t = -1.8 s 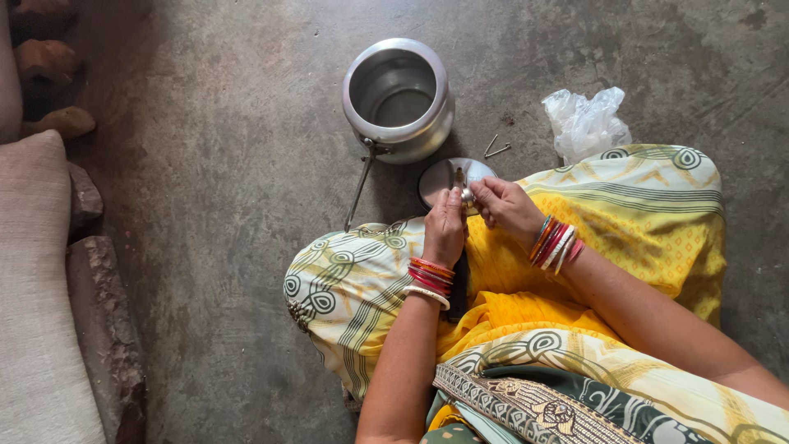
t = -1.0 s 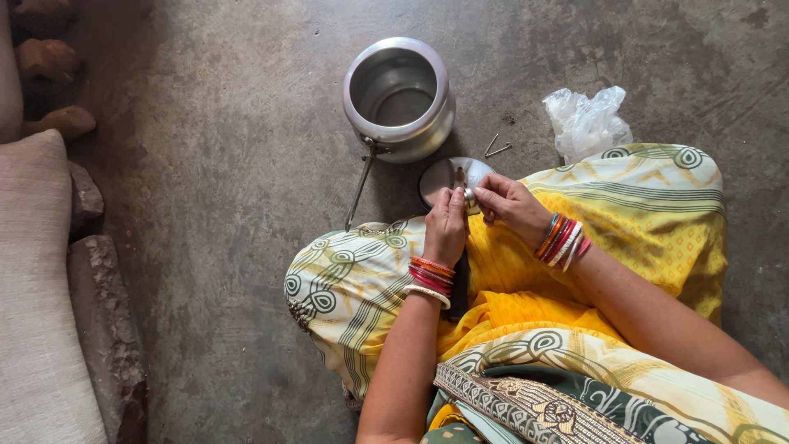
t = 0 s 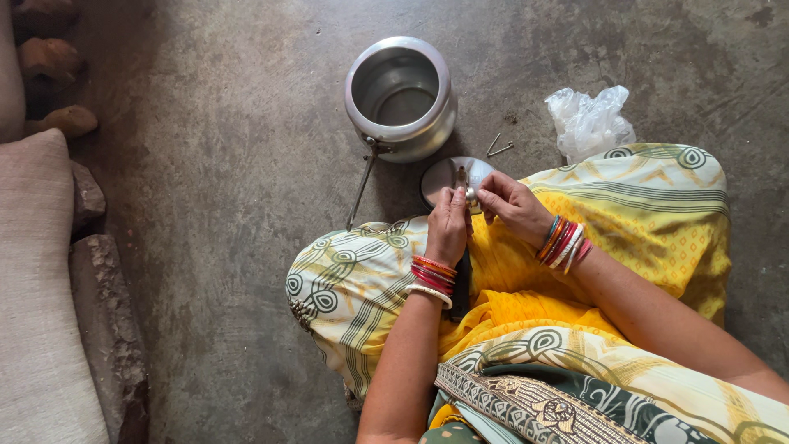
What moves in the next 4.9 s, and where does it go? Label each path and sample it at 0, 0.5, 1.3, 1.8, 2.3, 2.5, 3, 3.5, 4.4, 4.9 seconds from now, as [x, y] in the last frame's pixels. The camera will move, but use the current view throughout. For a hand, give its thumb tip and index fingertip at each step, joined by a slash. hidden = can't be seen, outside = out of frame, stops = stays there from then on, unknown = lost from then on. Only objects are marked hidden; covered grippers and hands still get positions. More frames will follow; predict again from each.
left hand: [460, 190]/[465, 205] [464, 192]/[467, 206] [456, 190]/[467, 206] [449, 187]/[462, 202] [452, 187]/[468, 204] [462, 191]/[476, 199] [473, 194]/[475, 202] [475, 198]/[469, 207] [457, 182]/[470, 199] [475, 188]/[467, 197]
right hand: [481, 193]/[482, 198] [484, 189]/[485, 200] [490, 192]/[487, 189] [492, 184]/[483, 181] [474, 199]/[475, 202] [474, 192]/[471, 202] [478, 181]/[480, 213] [471, 193]/[480, 221] [493, 183]/[483, 182] [491, 195]/[477, 179]

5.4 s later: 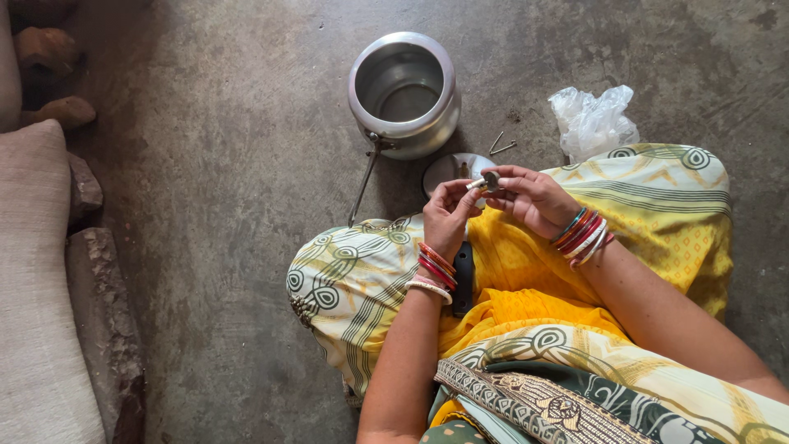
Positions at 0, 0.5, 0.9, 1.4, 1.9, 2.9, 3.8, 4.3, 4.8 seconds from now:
right hand: [506, 180]/[490, 172] [499, 187]/[486, 175] [496, 193]/[483, 175] [493, 192]/[485, 167] [490, 195]/[480, 174] [488, 189]/[481, 168] [487, 191]/[485, 171] [518, 171]/[510, 165] [514, 170]/[505, 167]

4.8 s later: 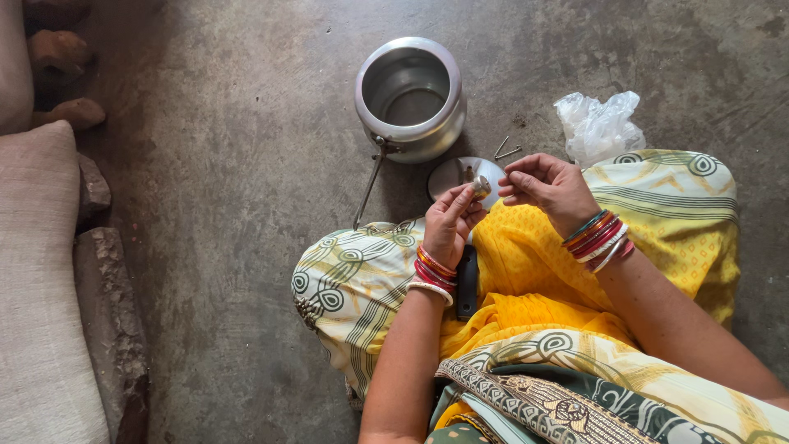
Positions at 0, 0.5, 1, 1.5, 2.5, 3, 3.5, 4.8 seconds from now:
small dark valve pin: hidden [506, 175] [503, 179] [496, 185] [491, 114] [489, 87] hidden [504, 194]
left hand: [465, 192]/[472, 186] [466, 192]/[472, 186] [468, 192]/[473, 186] [472, 194]/[477, 188] [465, 190]/[469, 184] [461, 189]/[465, 184] [461, 197]/[466, 192] [474, 205]/[478, 198]
right hand: [519, 174]/[510, 172] [517, 177]/[507, 168] [514, 179]/[504, 172] [514, 179]/[504, 184] [529, 165]/[522, 171] [513, 122]/[511, 119] [494, 118]/[483, 113] [521, 191]/[510, 183]

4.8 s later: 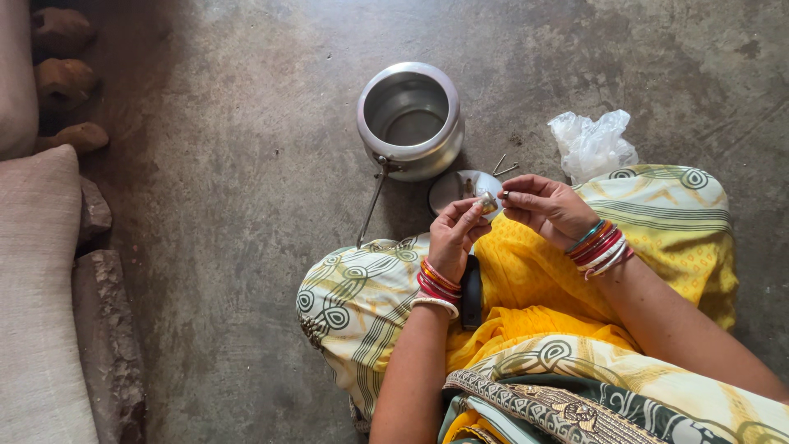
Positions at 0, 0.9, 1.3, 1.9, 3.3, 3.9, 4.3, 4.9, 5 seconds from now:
right hand: [520, 193]/[509, 185] [512, 200]/[503, 192] [508, 199]/[500, 192] [503, 202]/[498, 195] stops

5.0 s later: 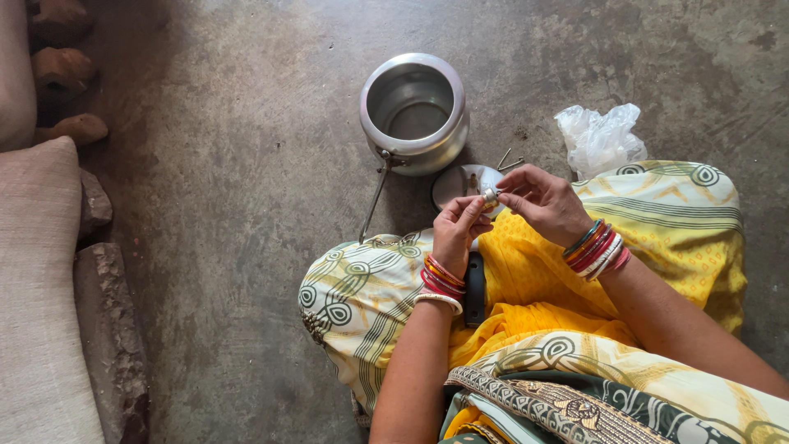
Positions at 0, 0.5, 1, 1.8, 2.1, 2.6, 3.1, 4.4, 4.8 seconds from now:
steel pressure cooker lid with black handle: [470, 185] [470, 185] [470, 185] [470, 185] [470, 185] [470, 185] [470, 185] [473, 206] [471, 207]
small metal pressure cooker whistle weight: [489, 199] [493, 203] [490, 206] [483, 210] [481, 206] [483, 204] [519, 189] hidden hidden
left hand: [477, 201]/[483, 199] [481, 203]/[486, 200] [473, 198]/[487, 208] [469, 197]/[483, 212] [468, 197]/[479, 208] [471, 197]/[486, 208] [453, 197]/[454, 205] [491, 222]/[456, 225] [488, 222]/[455, 223]
right hand: [503, 200]/[501, 190] [505, 201]/[503, 193] [502, 202]/[506, 197] [489, 204]/[499, 211] [487, 198]/[493, 208] [491, 197]/[495, 207] [530, 177]/[519, 187] [514, 189]/[525, 178] [510, 173]/[510, 171]

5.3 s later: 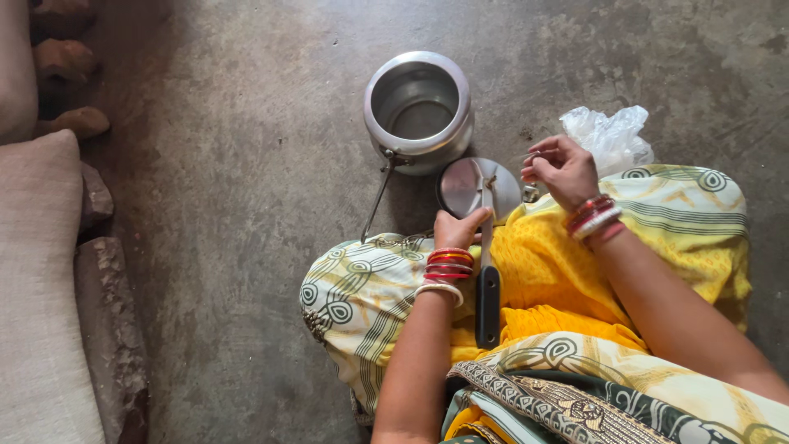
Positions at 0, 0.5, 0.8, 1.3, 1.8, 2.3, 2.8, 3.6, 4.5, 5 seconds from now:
steel pressure cooker lid with black handle: [481, 199] [487, 223] stops
pair of thin metal screws: [533, 154] [505, 201] stops
left hand: [486, 206]/[466, 213] [474, 208]/[481, 218] [479, 208]/[481, 222] stops
right hand: [535, 158]/[532, 151] [508, 206]/[507, 198] stops

